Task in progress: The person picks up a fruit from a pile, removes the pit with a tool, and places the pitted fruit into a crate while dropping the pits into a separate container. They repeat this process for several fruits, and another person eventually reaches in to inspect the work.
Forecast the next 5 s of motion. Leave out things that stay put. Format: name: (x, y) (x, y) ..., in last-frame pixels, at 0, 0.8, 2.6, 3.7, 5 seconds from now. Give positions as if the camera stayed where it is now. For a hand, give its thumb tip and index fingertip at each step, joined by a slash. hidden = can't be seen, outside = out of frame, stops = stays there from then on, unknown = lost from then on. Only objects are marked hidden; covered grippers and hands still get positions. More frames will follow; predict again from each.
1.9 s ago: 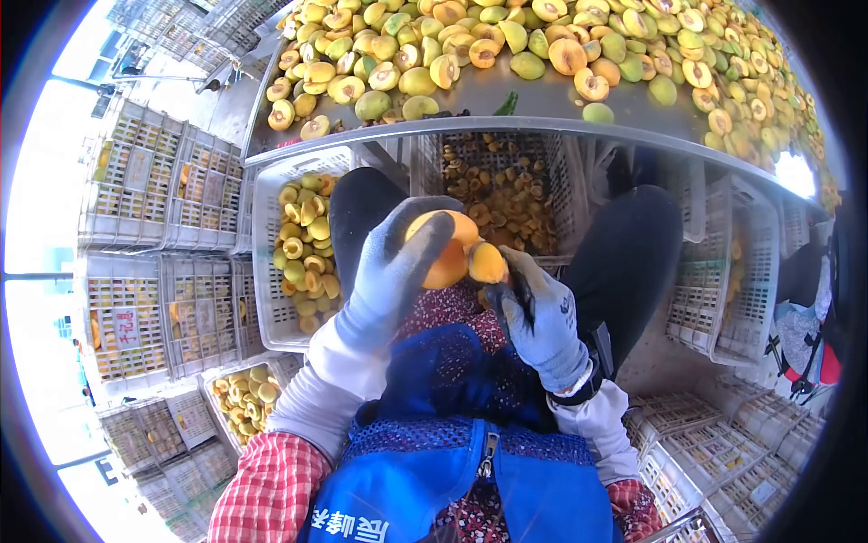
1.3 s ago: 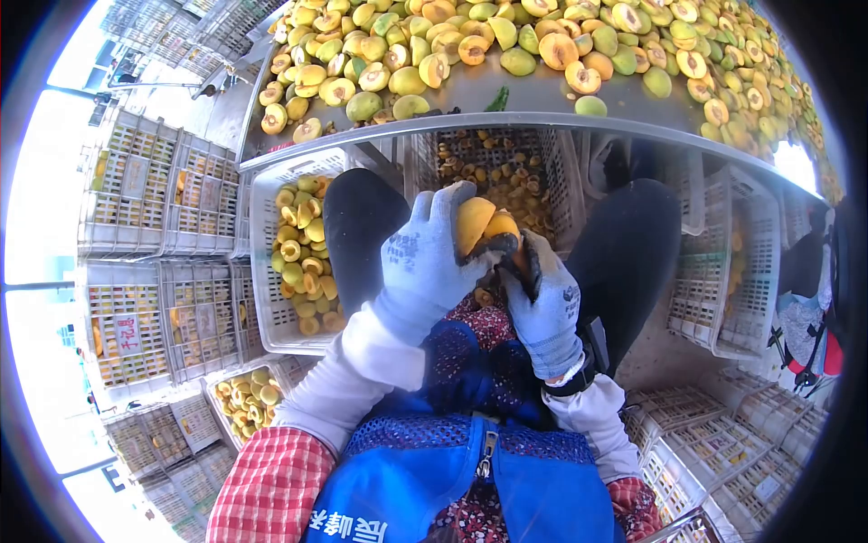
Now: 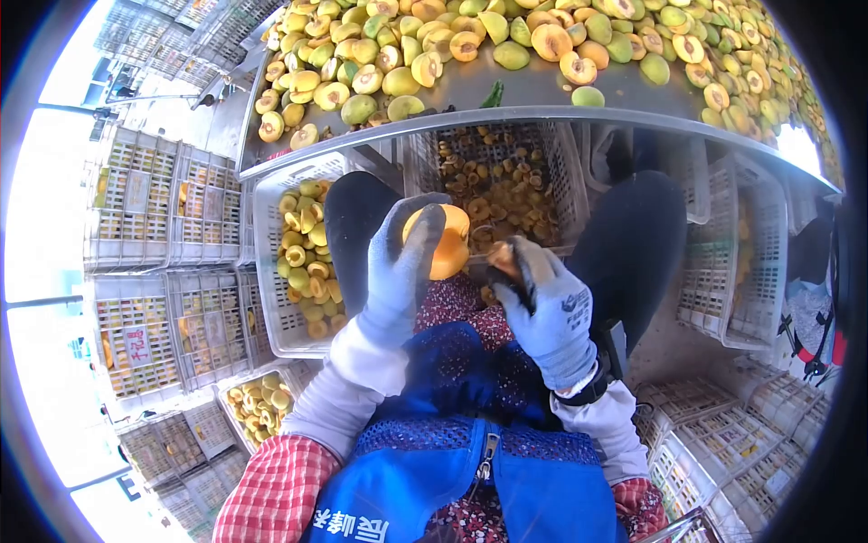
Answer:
wooden-handled pitting tool: (505, 258) (506, 243) (521, 248) (623, 205) (480, 254)
orange peach half: (439, 240) (451, 256) (351, 230) hidden hidden
yellow-orange peach half: (578, 68) (578, 68) (578, 68) (582, 123) (457, 217)
left hand: (439, 215)/(446, 203) (435, 220)/(459, 216) (325, 225)/(335, 204) (578, 149)/(601, 83) (445, 203)/(468, 200)
right hand: (509, 276)/(523, 236) (488, 265)/(501, 228) (503, 271)/(516, 243) (602, 216)/(598, 200) (474, 282)/(484, 249)

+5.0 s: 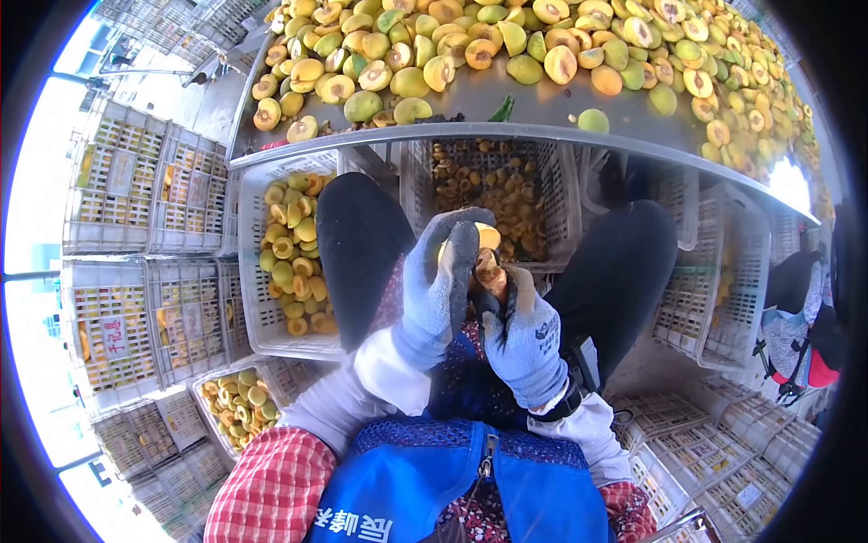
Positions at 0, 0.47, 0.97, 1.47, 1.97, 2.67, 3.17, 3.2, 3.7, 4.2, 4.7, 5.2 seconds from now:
wooden-handled pitting tool: (491, 277) (492, 285) (516, 299) (508, 289) (549, 268) (566, 255) (548, 277) (548, 278) (527, 286) (541, 305) (529, 298) (536, 288)
yellow-orange peach half: (475, 240) (477, 247) (526, 255) (302, 212) hidden hidden hidden hidden hidden hidden hidden hidden
green peach half: (593, 122) (593, 122) (593, 122) (593, 122) (586, 149) (566, 220) (556, 244) (558, 245) (542, 259) (549, 270) (529, 266) (380, 224)
left hand: (467, 227)/(486, 223) (492, 240)/(493, 228) (532, 241)/(540, 242) (316, 212)/(297, 197) (619, 127)/(597, 100) (574, 202)/(581, 191) (548, 220)/(565, 218) (549, 222)/(565, 219) (543, 234)/(552, 235) (552, 246)/(564, 248) (529, 234)/(543, 252) (349, 201)/(367, 193)
right hand: (483, 304)/(496, 273) (478, 309)/(493, 273) (537, 283)/(512, 326) (524, 271)/(499, 298) (561, 250)/(540, 260) (566, 272)/(560, 256) (534, 299)/(548, 274) (533, 301)/(548, 274) (514, 307)/(516, 280) (553, 293)/(544, 337) (547, 287)/(537, 322) (549, 266)/(530, 287)

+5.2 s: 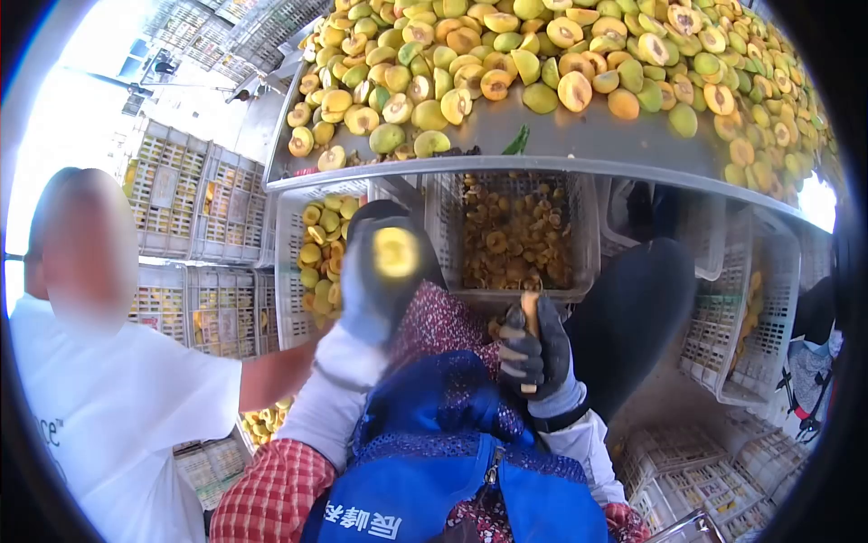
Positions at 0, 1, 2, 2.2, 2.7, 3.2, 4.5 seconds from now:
wooden-handled pitting tool: (530, 320) (525, 287) (477, 322) (476, 316) (472, 318) (478, 328) (492, 330)
yellow-green peach half: (431, 144) (465, 208) (466, 276) (444, 289) (452, 295) (460, 299) (451, 291)
left hand: (366, 231)/(383, 224) (436, 190)/(467, 179) (459, 261)/(468, 251) (431, 263)/(450, 255) (443, 282)/(458, 271) (463, 284)/(470, 276) (456, 285)/(465, 276)
right hand: (547, 300)/(523, 320) (536, 275)/(506, 290) (462, 331)/(473, 298) (464, 335)/(478, 310) (468, 339)/(479, 312) (467, 348)/(481, 312) (472, 342)/(464, 328)

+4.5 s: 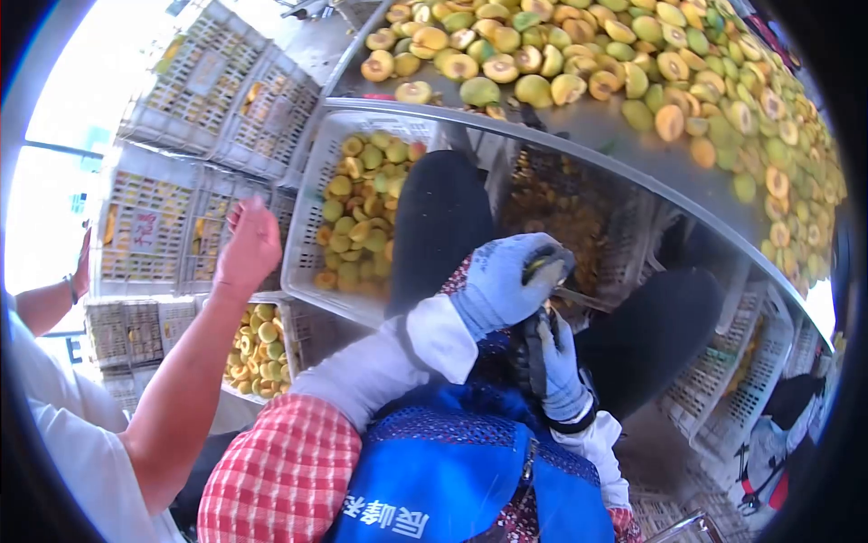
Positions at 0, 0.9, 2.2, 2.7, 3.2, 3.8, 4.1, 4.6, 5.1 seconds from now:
wooden-handled pitting tool: (549, 318) (549, 315) (577, 305) (652, 312) (689, 305) (694, 293) (690, 290) (666, 294) (627, 291)
yellow-green peach half: (545, 269) (562, 288) (521, 246) (442, 243) hidden hidden hidden hidden hidden
small yellow peach scrap: hidden hidden hidden hidden hidden hidden hidden (584, 212) (399, 203)
left hand: (553, 264)/(560, 258) (562, 257)/(573, 267) (478, 213)/(522, 201) (432, 237)/(423, 213) (562, 183)/(557, 176) (539, 261)/(531, 252) (533, 270)/(530, 260) (600, 214)/(618, 163) (348, 234)/(399, 237)
right hand: (528, 325)/(519, 308) (564, 307)/(539, 337) (599, 290)/(566, 309) (671, 310)/(650, 313) (701, 311)/(687, 287) (707, 301)/(684, 291) (702, 296)/(680, 289) (676, 294)/(659, 289) (642, 280)/(631, 292)

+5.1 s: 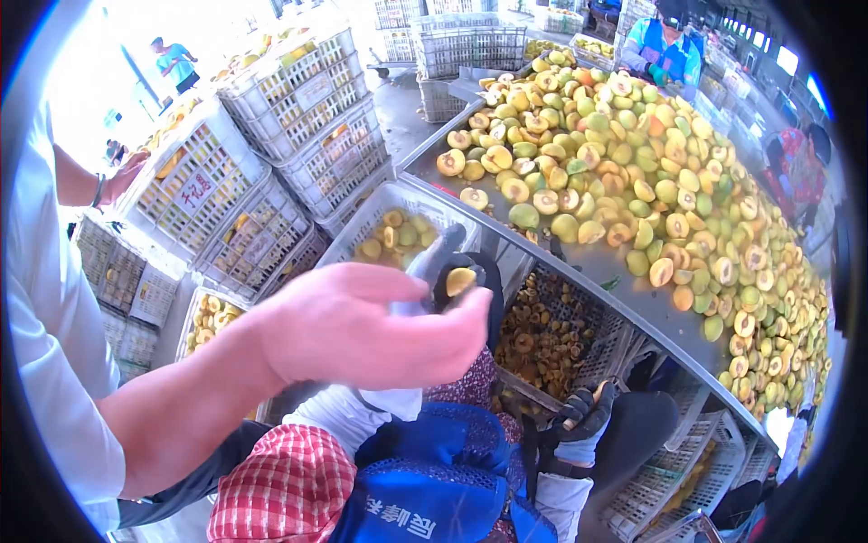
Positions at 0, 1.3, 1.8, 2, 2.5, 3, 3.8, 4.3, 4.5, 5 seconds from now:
wooden-handled pitting tool: (598, 392) hidden hidden hidden (605, 333) (582, 350) (549, 329) (541, 329) (540, 330) (547, 337)
small yellow peach scrap: (460, 281) hidden hidden (417, 295) (417, 295) (417, 295) (417, 295) (417, 295) (417, 295) hidden
handful of peach pits and scraps: hidden hidden hidden hidden (573, 333) (542, 311) (500, 292) (490, 299) (490, 298) (504, 304)
left hand: (425, 289)/(462, 304) (401, 223)/(412, 213) (411, 181)/(436, 175) (405, 200)/(446, 192) (507, 275)/(537, 282) (512, 285)/(546, 284) (360, 285)/(378, 266) (445, 290)/(474, 277) (410, 329)/(439, 313) (456, 350)/(466, 342)
right hand: (611, 385)/(601, 393) (561, 339)/(571, 339) (525, 366)/(532, 346) (523, 362)/(534, 346) (592, 324)/(584, 316) (608, 338)/(585, 304) (585, 314)/(578, 266) (579, 321)/(570, 271) (578, 323)/(567, 274) (583, 318)/(563, 278)

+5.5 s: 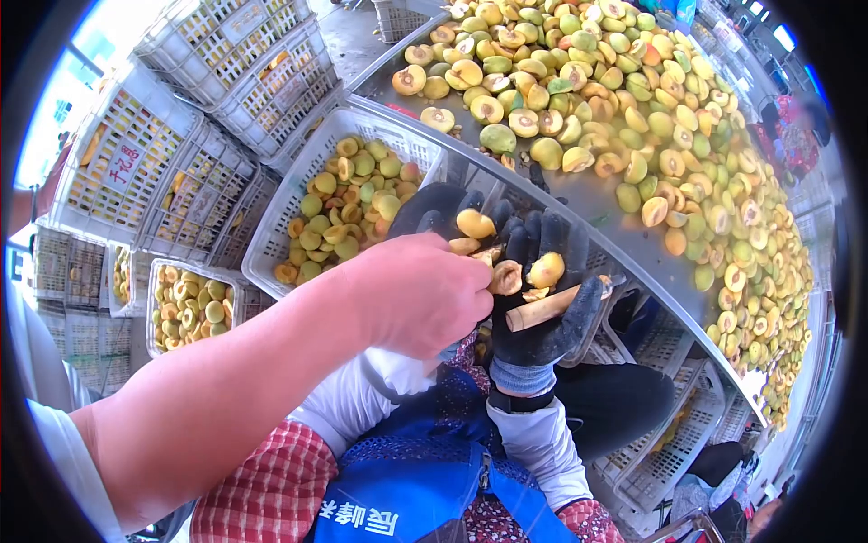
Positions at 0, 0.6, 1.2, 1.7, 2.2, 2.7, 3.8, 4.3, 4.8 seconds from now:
wooden-handled pitting tool: (553, 304) (569, 313) (587, 328) (592, 325) (600, 333) (582, 322) (569, 341) (597, 312) (604, 323)
handful of peach pits and scraps: (496, 258) (518, 259) (522, 274) (519, 267) (501, 258) (507, 258) (511, 261) (521, 273) (536, 279)
left hand: (447, 328)/(453, 314) (459, 288)/(476, 282) (451, 327)/(476, 322) (442, 334)/(437, 331) (448, 341)/(448, 330) (458, 337)/(457, 328) (481, 337)/(483, 328) (514, 238)/(535, 231) (530, 239)/(551, 238)
right hand: (604, 289)/(582, 230) (616, 298)/(601, 238) (623, 329)/(602, 251) (632, 312)/(626, 263) (632, 321)/(619, 274) (541, 316)/(554, 291) (552, 328)/(559, 297) (584, 295)/(597, 279) (597, 302)/(595, 289)

